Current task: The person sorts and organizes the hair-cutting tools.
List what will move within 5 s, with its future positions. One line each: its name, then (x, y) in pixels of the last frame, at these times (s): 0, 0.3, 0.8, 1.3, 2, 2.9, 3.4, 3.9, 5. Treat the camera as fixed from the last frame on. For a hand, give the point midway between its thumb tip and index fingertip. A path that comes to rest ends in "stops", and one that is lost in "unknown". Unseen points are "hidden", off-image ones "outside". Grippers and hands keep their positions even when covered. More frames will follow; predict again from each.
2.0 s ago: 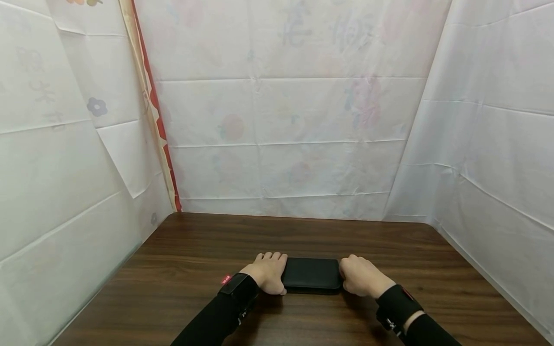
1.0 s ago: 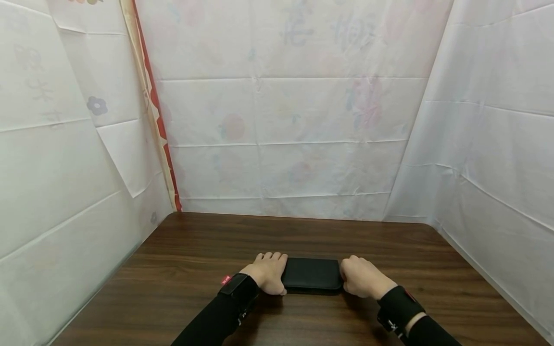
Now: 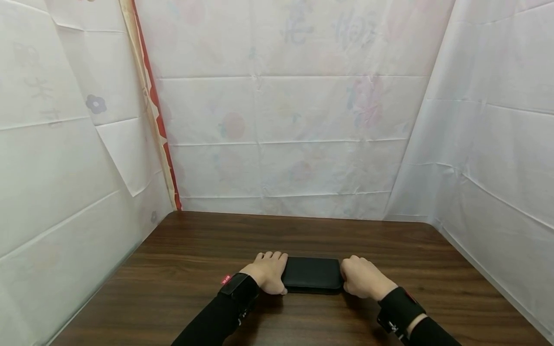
right hand: (343, 284) (343, 284) (343, 287) (343, 287) (344, 288) (343, 291) (342, 292) (342, 295) (340, 297)

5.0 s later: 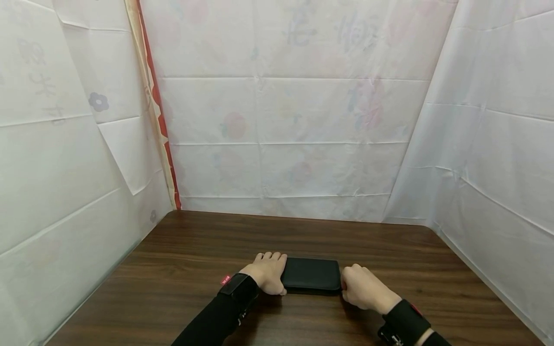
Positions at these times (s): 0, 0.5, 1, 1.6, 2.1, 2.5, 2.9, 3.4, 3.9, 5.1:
right hand: (340, 298) (338, 298) (337, 299) (337, 300) (337, 300) (337, 300) (338, 300) (337, 300) (334, 299) (327, 302)

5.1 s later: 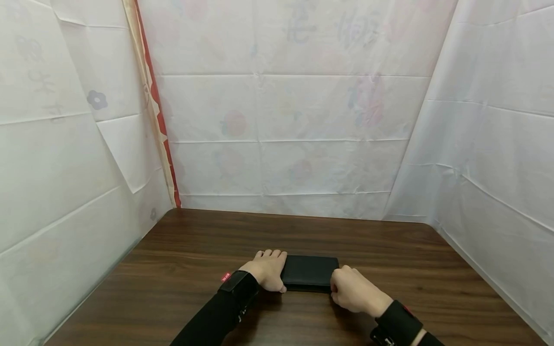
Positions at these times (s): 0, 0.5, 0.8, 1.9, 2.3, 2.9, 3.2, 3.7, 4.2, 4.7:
right hand: (326, 300) (323, 301) (322, 300) (319, 301) (319, 301) (318, 299) (314, 300) (312, 300) (308, 299) (306, 299)

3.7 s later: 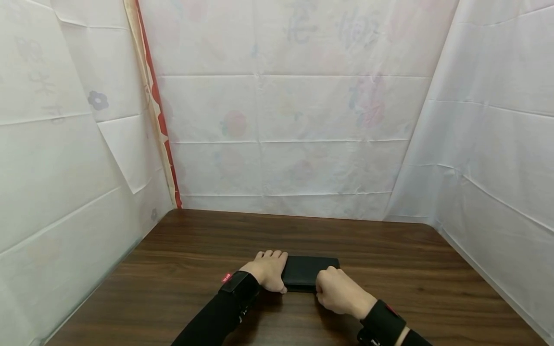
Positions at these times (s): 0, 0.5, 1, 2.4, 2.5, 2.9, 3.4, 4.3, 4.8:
right hand: (313, 300) (309, 299) (307, 300) (300, 300) (297, 300) (295, 300) (299, 304) stops

